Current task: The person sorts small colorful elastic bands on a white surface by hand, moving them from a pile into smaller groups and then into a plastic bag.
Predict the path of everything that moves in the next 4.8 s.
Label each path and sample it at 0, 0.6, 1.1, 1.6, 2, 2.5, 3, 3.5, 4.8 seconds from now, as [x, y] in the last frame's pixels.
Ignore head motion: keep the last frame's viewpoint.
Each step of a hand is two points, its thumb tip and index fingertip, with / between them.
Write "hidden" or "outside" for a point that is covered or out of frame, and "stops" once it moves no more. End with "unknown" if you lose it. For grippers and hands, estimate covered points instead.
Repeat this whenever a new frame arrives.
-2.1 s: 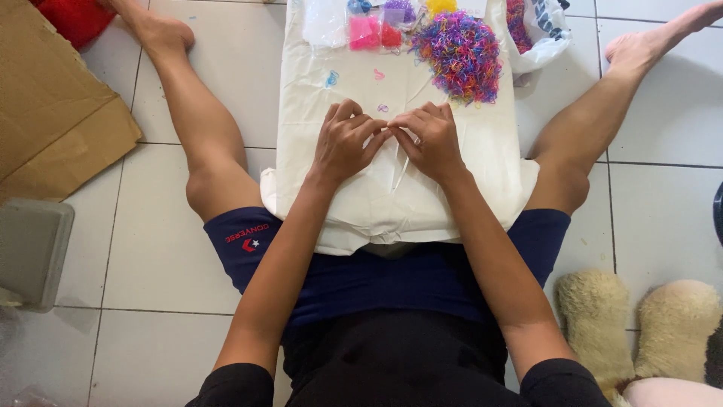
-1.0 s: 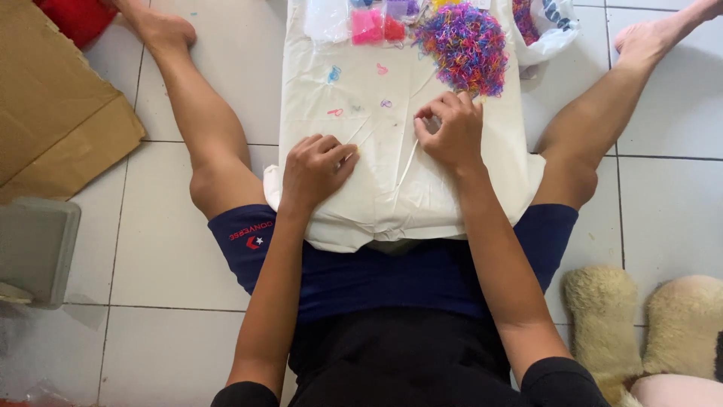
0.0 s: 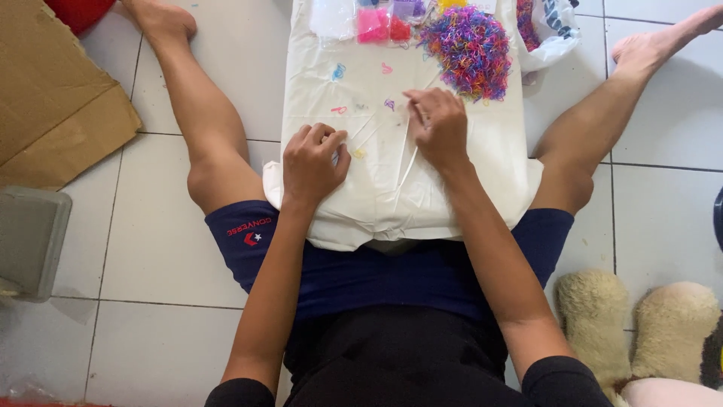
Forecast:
left hand: [342, 143]/[344, 134] [358, 151]/[359, 147] [360, 151]/[356, 146] [360, 153]/[359, 136] [359, 154]/[368, 141] [359, 155]/[364, 137] [361, 155]/[364, 134] [362, 155]/[370, 152] [362, 158]/[368, 151]
right hand: [409, 102]/[403, 95] [468, 105]/[471, 104] [438, 106]/[440, 108] [390, 133]/[382, 128] [447, 111]/[443, 102] [439, 103]/[443, 99] [379, 133]/[378, 133] [465, 105]/[466, 97] [407, 126]/[411, 125]

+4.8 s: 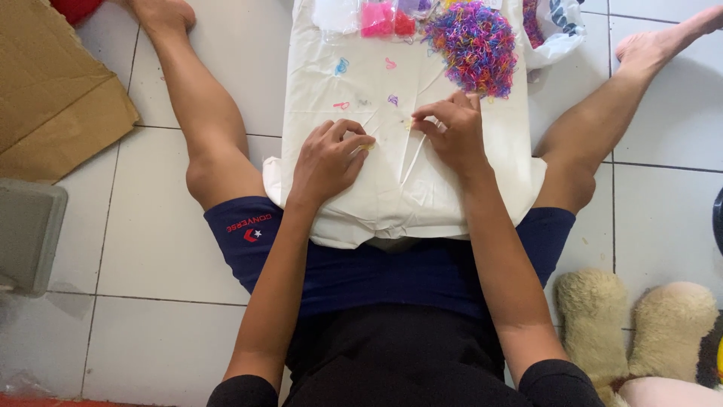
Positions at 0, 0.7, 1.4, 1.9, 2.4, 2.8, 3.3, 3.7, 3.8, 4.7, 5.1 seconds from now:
yellow elastic band: [411, 120] [388, 153] [388, 153] [388, 153] [388, 153] [388, 153] [388, 153] [387, 147] [386, 147] hidden hidden
yellow elastic band: hidden [431, 106] [412, 125] [404, 125] [400, 130] [400, 130] [397, 130] [385, 144] [385, 144] hidden hidden
left hand: [365, 149]/[370, 143] [364, 149]/[371, 143] [364, 149]/[368, 138] [363, 150]/[367, 137] [363, 150]/[366, 137] [362, 151]/[366, 136] [351, 147]/[357, 119] [355, 148]/[362, 126] [358, 149]/[363, 128] [376, 162]/[376, 133] [376, 158]/[380, 137]
right hand: [411, 118]/[415, 116] [430, 101]/[432, 101] [417, 126]/[418, 121] [413, 120]/[411, 115] [410, 116]/[411, 116] [411, 115]/[413, 118] [401, 141]/[401, 131] [396, 147]/[389, 144] [396, 147]/[387, 141] [381, 131]/[381, 132] [488, 101]/[493, 94]

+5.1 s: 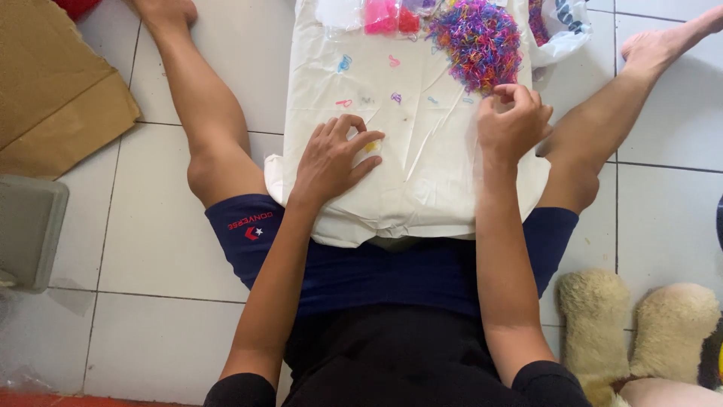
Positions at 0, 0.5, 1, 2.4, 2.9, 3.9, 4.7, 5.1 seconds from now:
light blue elastic band: [433, 101] [433, 101] [433, 101] [401, 35] hidden hidden hidden hidden
light blue elastic band: hidden hidden hidden hidden hidden [470, 99] [338, 57] [327, 56]
left hand: [377, 156]/[381, 136] [374, 157]/[376, 132] [375, 157]/[374, 134] [361, 148]/[362, 135] [365, 149]/[364, 134] [364, 150]/[364, 132] [357, 152]/[363, 134] [356, 152]/[361, 129]
right hand: [489, 100]/[494, 94] [467, 99]/[469, 94] [439, 96]/[442, 96] [417, 41]/[412, 34] [473, 101]/[488, 93] [465, 98]/[470, 99] [344, 60]/[344, 51] [458, 93]/[461, 87]

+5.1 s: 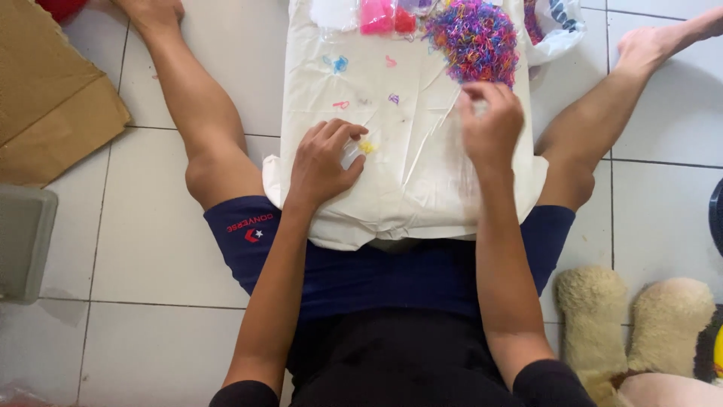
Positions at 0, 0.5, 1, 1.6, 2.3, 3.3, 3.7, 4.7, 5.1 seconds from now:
purple elastic band: [473, 124] [462, 124] [420, 80] [401, 102] stops
left hand: [359, 156]/[364, 134] [363, 154]/[361, 116] [359, 157]/[355, 104] [365, 155]/[362, 113] [366, 154]/[362, 114] [418, 154]/[412, 144] [395, 150]/[395, 149] [357, 149]/[352, 128] [362, 140]/[353, 125]
right hand: [461, 97]/[465, 91] [454, 122]/[463, 122] [419, 81]/[419, 80] [471, 105]/[478, 97] [466, 93]/[469, 101] [415, 148]/[419, 137] [428, 134]/[430, 126] [467, 93]/[469, 89] [447, 98]/[450, 102]

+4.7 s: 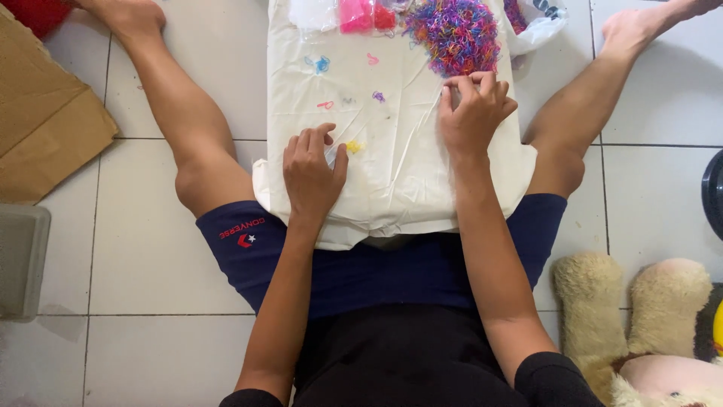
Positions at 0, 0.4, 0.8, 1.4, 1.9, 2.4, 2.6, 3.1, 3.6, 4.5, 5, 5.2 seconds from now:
pink elastic band: hidden [431, 95] [378, 138] [323, 99] [329, 105] [329, 105] [329, 105] hidden hidden hidden hidden hidden
pink elastic band: hidden hidden hidden hidden hidden hidden [454, 109] [415, 108] [328, 103] [323, 106] hidden hidden
left hand: [339, 148]/[332, 127] [344, 139]/[334, 124] [380, 138]/[377, 134] [319, 97]/[322, 100] [318, 96]/[317, 90] [322, 100]/[319, 89] [324, 100]/[320, 89] [357, 116]/[358, 103] [326, 98]/[327, 105] [330, 103]/[316, 87] [373, 131]/[371, 122] [367, 125]/[365, 126]
right hand: [446, 86]/[447, 82] [425, 92]/[429, 96] [378, 135]/[381, 134] [465, 98]/[473, 89] [466, 97]/[469, 96] [465, 98]/[468, 97] [465, 95]/[468, 95] [416, 110]/[420, 109] [432, 104]/[433, 100] [445, 106]/[449, 102] [377, 124]/[379, 123] [376, 126]/[377, 125]

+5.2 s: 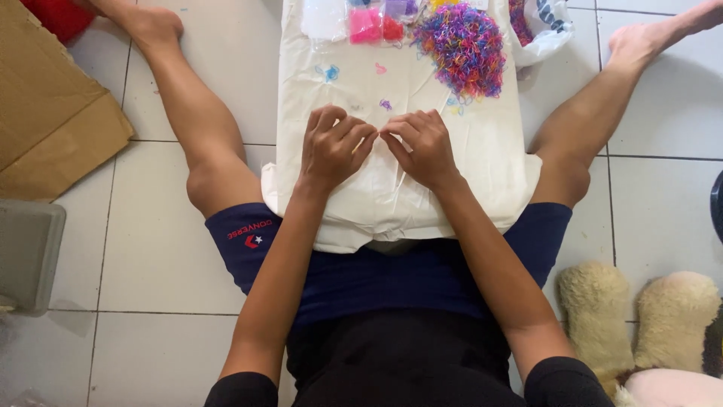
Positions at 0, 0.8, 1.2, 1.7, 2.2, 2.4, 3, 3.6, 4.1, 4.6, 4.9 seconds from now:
left hand: [373, 129]/[372, 131] [323, 101]/[323, 98] [339, 108]/[332, 96] [333, 104]/[326, 92] [337, 105]/[329, 92] [371, 127]/[371, 115] [362, 132]/[359, 134] [374, 155]/[372, 141] [376, 152]/[370, 142] [372, 153]/[366, 143] [366, 140]/[361, 136]
right hand: [382, 131]/[383, 129] [457, 112]/[457, 106] [473, 114]/[463, 108] [459, 112]/[458, 110] [454, 113]/[454, 111] [413, 118]/[414, 116] [389, 123]/[390, 125] [468, 110]/[468, 103] [452, 115]/[453, 103] [455, 118]/[462, 111] [457, 112]/[465, 107]

